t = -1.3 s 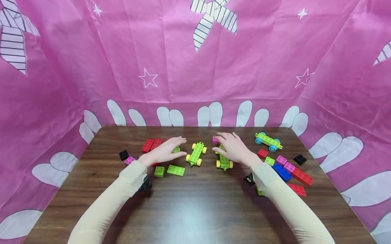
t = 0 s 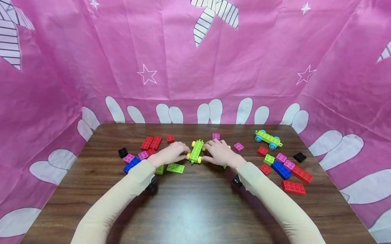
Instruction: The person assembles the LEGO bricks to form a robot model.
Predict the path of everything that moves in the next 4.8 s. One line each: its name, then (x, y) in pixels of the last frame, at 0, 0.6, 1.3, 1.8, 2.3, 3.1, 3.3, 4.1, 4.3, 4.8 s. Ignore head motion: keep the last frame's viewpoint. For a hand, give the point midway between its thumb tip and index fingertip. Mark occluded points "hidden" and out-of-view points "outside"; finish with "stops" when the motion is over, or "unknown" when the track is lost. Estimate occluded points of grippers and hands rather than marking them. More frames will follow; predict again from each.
lime green wheeled base with yellow wheels: (196, 152) (197, 152) (198, 155) (199, 157) (200, 160) (200, 163) (201, 165) (201, 170) stops
left hand: (192, 158) (194, 160) (196, 163) (197, 167) (197, 171) (198, 174) (198, 175) (198, 181) (198, 183) (199, 175)
right hand: (206, 154) (206, 155) (206, 157) (208, 160) (209, 164) (211, 173) (211, 174) (212, 180) stops

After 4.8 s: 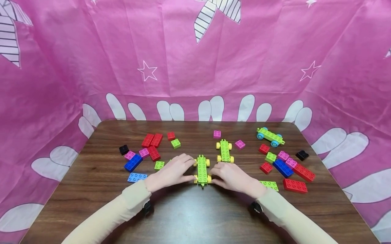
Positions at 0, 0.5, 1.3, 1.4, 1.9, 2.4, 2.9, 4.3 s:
right hand: (214, 181) (214, 182) (213, 181) (213, 181) (219, 157) (225, 135) (223, 133) (221, 135)

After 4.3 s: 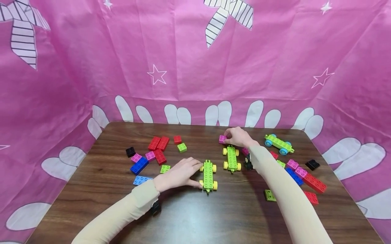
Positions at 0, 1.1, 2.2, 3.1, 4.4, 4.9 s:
pink 2x2 brick: (223, 139) (219, 141) (217, 153) (213, 163) (211, 165) (210, 166)
right hand: (228, 140) (225, 142) (223, 153) (218, 165) (215, 168) (215, 169)

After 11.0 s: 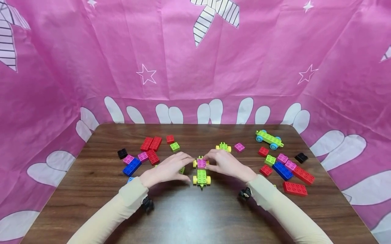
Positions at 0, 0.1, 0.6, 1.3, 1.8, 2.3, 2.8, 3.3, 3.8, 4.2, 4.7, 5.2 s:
left hand: (196, 172) (194, 170) (187, 173) (187, 174) (182, 170) (180, 169) (184, 167) (186, 174) (186, 173) stops

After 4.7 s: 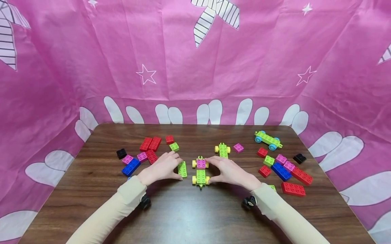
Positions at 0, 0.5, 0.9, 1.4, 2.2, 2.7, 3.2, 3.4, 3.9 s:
lime green 2x4 flat plate: (182, 169) (183, 168) (185, 165) (190, 162) (193, 163) stops
left hand: (186, 173) (187, 170) (188, 168) (193, 165) (197, 166) stops

